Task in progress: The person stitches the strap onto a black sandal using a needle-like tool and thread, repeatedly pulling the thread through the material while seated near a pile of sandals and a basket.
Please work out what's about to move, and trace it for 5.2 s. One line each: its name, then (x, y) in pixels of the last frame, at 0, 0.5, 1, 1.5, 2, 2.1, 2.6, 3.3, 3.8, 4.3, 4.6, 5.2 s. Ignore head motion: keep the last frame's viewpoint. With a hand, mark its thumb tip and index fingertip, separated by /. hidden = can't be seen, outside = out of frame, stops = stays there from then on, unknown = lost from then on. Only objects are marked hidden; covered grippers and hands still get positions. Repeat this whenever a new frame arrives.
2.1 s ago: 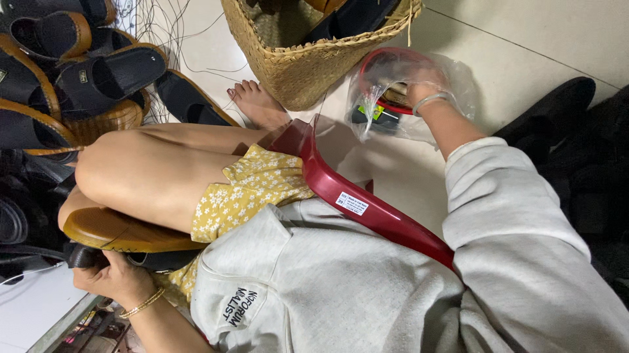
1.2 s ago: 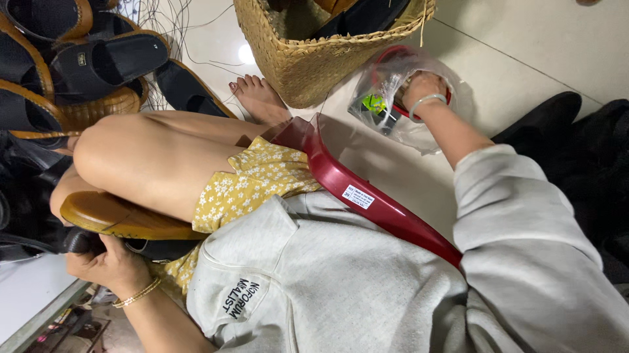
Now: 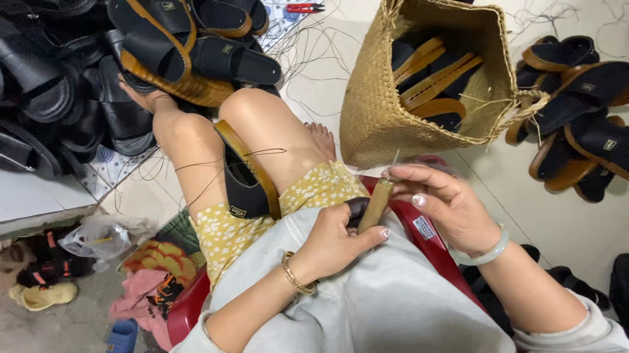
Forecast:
awl with tan wooden handle: (374, 206) (348, 193) (357, 185) (365, 178) (365, 178) (365, 180) (362, 184) (364, 198) (364, 201) stops
awl with light yellow wooden handle: hidden hidden hidden hidden hidden hidden (478, 197) (387, 212) (387, 216) stops
left hand: (385, 231)/(381, 211) (357, 209)/(360, 203) (365, 193)/(366, 207) (372, 187)/(372, 202) (374, 186)/(372, 203) (374, 187)/(372, 203) (374, 192)/(373, 201) (394, 215)/(394, 214) (396, 223)/(392, 218) (400, 223)/(393, 220) (400, 228)/(390, 223) (394, 220)/(382, 218)
right hand: (416, 199)/(397, 172) (461, 185)/(448, 177) (428, 202)/(430, 198) (423, 172)/(432, 170) (426, 162)/(437, 175) (428, 174)/(433, 183) (511, 200)/(496, 192) (421, 163)/(412, 155) (401, 167)/(399, 162) (397, 168)/(397, 165) (393, 170)/(393, 167) (390, 171)/(390, 165)

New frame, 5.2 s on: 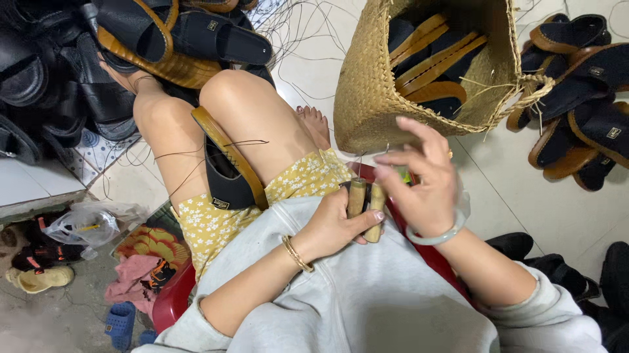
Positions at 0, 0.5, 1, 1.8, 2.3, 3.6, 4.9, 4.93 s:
awl with tan wooden handle: (356, 196) (410, 145) outside hidden hidden hidden hidden hidden
awl with light yellow wooden handle: (374, 211) (372, 207) (358, 201) (356, 211) (362, 204) (368, 197) stops
bunch of wooden-handled awls: hidden hidden hidden (543, 66) (437, 220) (426, 186) hidden hidden
left hand: (383, 214)/(372, 211) (379, 207)/(371, 199) (361, 193)/(358, 172) (353, 203)/(351, 190) (364, 195)/(358, 178) (370, 189)/(362, 168) stops
right hand: (379, 164)/(379, 158) (445, 98)/(436, 112) outside outside/(566, 21) (426, 197)/(425, 195) (436, 190)/(434, 192) (457, 184)/(457, 183) (457, 183)/(458, 185)

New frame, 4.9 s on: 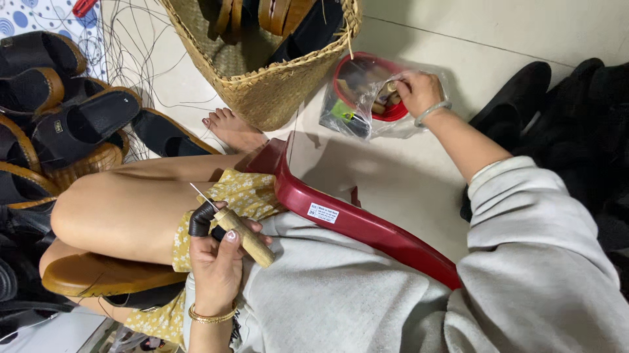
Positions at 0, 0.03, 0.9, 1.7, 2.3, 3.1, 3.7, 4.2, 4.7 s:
awl with light yellow wooden handle: (243, 235) (242, 236) (238, 240) (260, 257) (261, 270) hidden hidden hidden hidden
pale awl with blue label: hidden hidden (404, 162) (327, 184) (250, 206) (310, 196) (354, 188) (206, 234) (202, 231)
left hand: (235, 231)/(222, 208) (234, 231)/(222, 208) (229, 235)/(220, 213) (267, 258)/(242, 225) (258, 270)/(240, 229) (235, 242)/(229, 220) (262, 246)/(239, 209) (222, 245)/(205, 221) (213, 239)/(202, 222)
right hand: (397, 82)/(397, 80) (396, 81)/(399, 81) (379, 129)/(382, 138) (284, 172)/(279, 175) (233, 215)/(235, 212) (375, 101)/(380, 99) (332, 149)/(317, 139) (348, 139)/(338, 139) (370, 114)/(365, 93)

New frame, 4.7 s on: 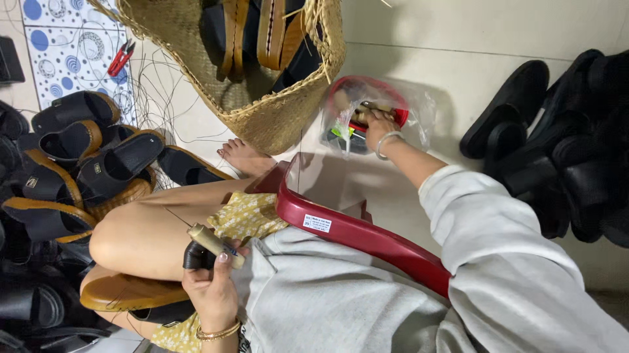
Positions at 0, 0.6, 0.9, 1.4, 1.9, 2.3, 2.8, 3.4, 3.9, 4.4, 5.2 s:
awl with brown wooden handle: hidden hidden hidden hidden hidden hidden (401, 168) (385, 176) hidden hidden hidden
right hand: (371, 129)/(365, 111) (376, 132)/(365, 113) (353, 118)/(362, 115) (336, 106)/(365, 101) (365, 128)/(383, 106) (375, 124)/(371, 122) (387, 151)/(379, 143) (359, 164)/(350, 137) (397, 118)/(399, 138) (379, 118)/(378, 114) (357, 124)/(365, 97)

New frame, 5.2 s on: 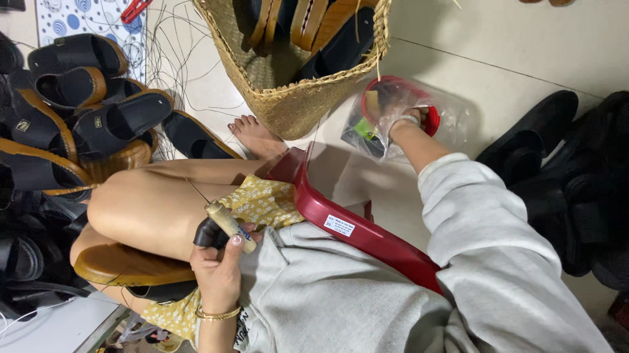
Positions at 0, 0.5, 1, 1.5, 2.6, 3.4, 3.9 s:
pale awl with blue label: (230, 227) (231, 225) (231, 225) (225, 226) (221, 231) (222, 238) (223, 240)
awl with dark worn wooden handle: hidden hidden hidden hidden (437, 163) (375, 191) (363, 203)
left hand: (239, 233)/(232, 219) (240, 233)/(231, 217) (240, 233)/(231, 216) (235, 236)/(225, 217) (232, 242)/(222, 218) (235, 248)/(225, 230) (236, 248)/(227, 233)
right hand: (377, 123)/(389, 97) (374, 119)/(379, 104) (377, 120)/(385, 95) (394, 127)/(402, 129) (420, 148)/(422, 147) (350, 166)/(359, 169) (335, 179)/(348, 182)

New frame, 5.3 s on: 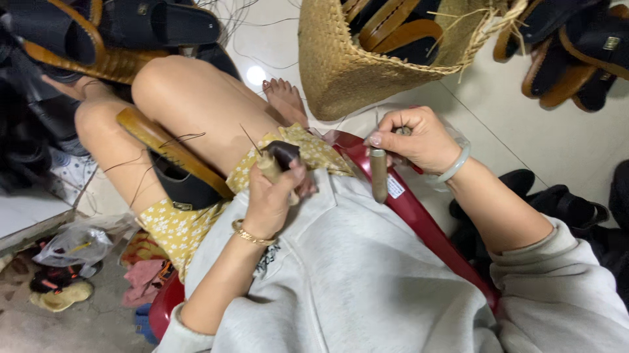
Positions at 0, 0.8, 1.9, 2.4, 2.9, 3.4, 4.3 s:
pale awl with blue label: (275, 175) (280, 167) (302, 148) (285, 116) (275, 95) (268, 81) hidden
awl with dark worn wooden handle: (378, 175) (317, 176) (336, 144) (340, 81) (261, 63) hidden hidden
left hand: (306, 170)/(300, 163) (311, 170)/(305, 146) (309, 171)/(299, 131) (298, 153)/(293, 132) (264, 128)/(271, 118) (274, 148)/(285, 145) (152, 198)/(141, 195)
right hand: (367, 140)/(377, 146) (428, 148)/(426, 151) (306, 160)/(306, 138) (332, 91)/(331, 74) (263, 64)/(264, 61) (273, 80)/(281, 79) (251, 81)/(242, 87)

